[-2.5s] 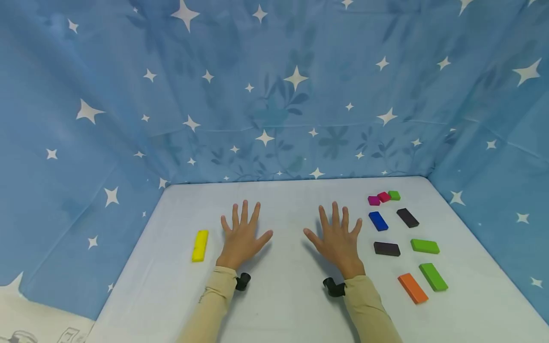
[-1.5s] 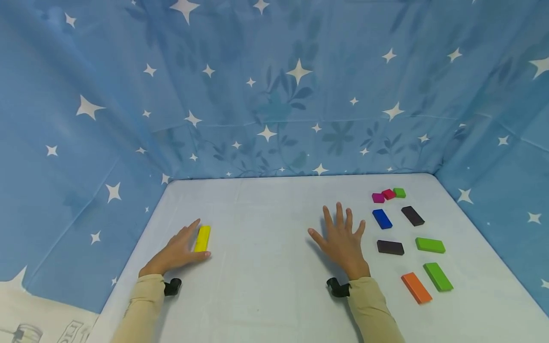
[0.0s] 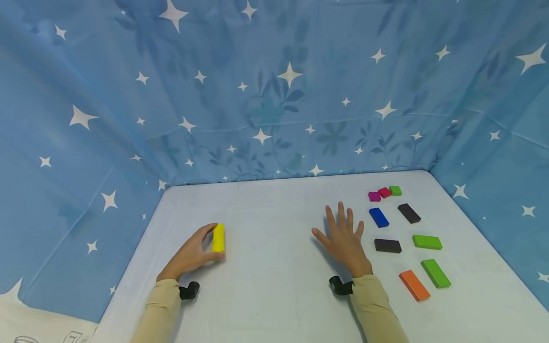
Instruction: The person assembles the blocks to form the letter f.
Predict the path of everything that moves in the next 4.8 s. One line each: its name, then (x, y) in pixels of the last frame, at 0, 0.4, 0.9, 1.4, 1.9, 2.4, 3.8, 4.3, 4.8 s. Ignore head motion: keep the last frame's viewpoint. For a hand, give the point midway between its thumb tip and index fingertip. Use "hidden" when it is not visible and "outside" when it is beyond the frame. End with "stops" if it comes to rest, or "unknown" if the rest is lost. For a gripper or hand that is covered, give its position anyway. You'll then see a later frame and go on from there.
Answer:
yellow rectangular block: (219, 238) (239, 232) (271, 233) (287, 243) (288, 249) stops
left hand: (224, 240) (245, 233) (278, 236) (293, 246) (294, 252) (289, 244) (287, 245) unknown

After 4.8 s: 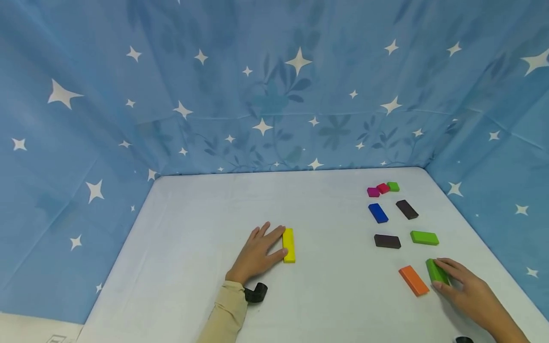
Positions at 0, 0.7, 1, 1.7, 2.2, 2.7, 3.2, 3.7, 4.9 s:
green rectangular block: (437, 272) (421, 260) (399, 253) (339, 249) (301, 270) (295, 279) (291, 275) stops
right hand: (438, 275) (423, 261) (401, 256) (341, 252) (301, 274) (294, 284) (290, 280) (291, 280) (302, 261)

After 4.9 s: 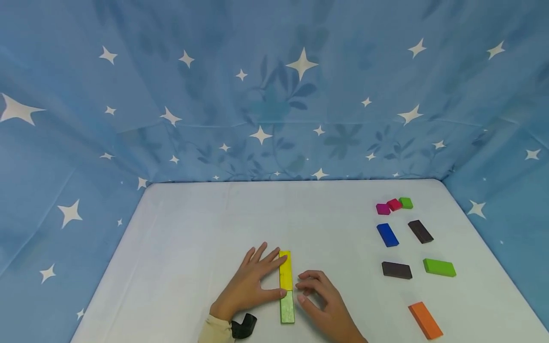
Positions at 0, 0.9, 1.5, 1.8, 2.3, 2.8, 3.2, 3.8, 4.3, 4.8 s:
orange rectangular block: (425, 320) (425, 320) (425, 320) (425, 320) (425, 320) (425, 320) (426, 319) (424, 317) (423, 318) (416, 307)
right hand: (300, 292) (301, 291) (303, 284) (335, 273) (396, 283) (419, 307) (424, 320) (426, 316) (425, 316) (419, 308)

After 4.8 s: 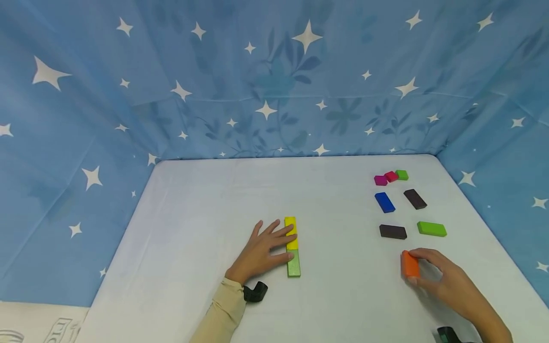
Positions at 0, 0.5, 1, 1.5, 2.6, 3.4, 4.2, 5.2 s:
orange rectangular block: (410, 264) (397, 237) (372, 217) (348, 204) (299, 197) (291, 209) stops
right hand: (412, 266) (401, 238) (378, 217) (353, 205) (301, 198) (295, 207) (293, 207) (318, 185)

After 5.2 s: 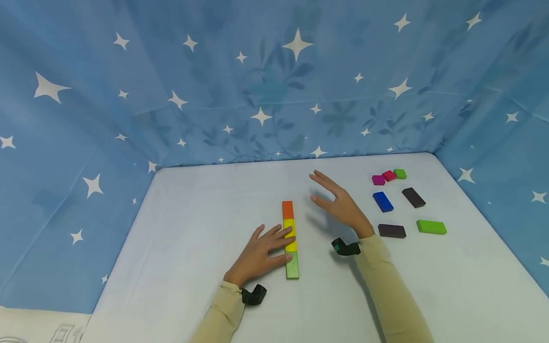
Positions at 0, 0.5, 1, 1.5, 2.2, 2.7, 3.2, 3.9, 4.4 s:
green rectangular block: (431, 227) (431, 227) (431, 227) (431, 227) (431, 228) (431, 228) (426, 220) (377, 206) (342, 200)
right hand: (314, 186) (343, 176) (392, 186) (442, 214) (445, 229) (446, 233) (437, 223) (388, 209) (352, 202)

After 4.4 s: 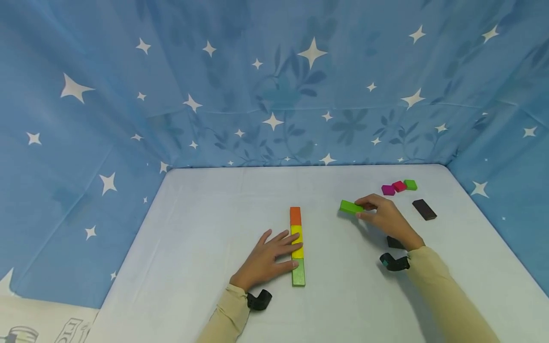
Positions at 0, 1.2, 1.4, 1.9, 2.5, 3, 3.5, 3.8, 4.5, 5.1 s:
green rectangular block: (352, 208) (288, 206) (282, 205) (279, 208) (279, 212) stops
right hand: (361, 210) (295, 207) (289, 207) (285, 209) (284, 213) (285, 214) (285, 214) (286, 213) (288, 205) (312, 204)

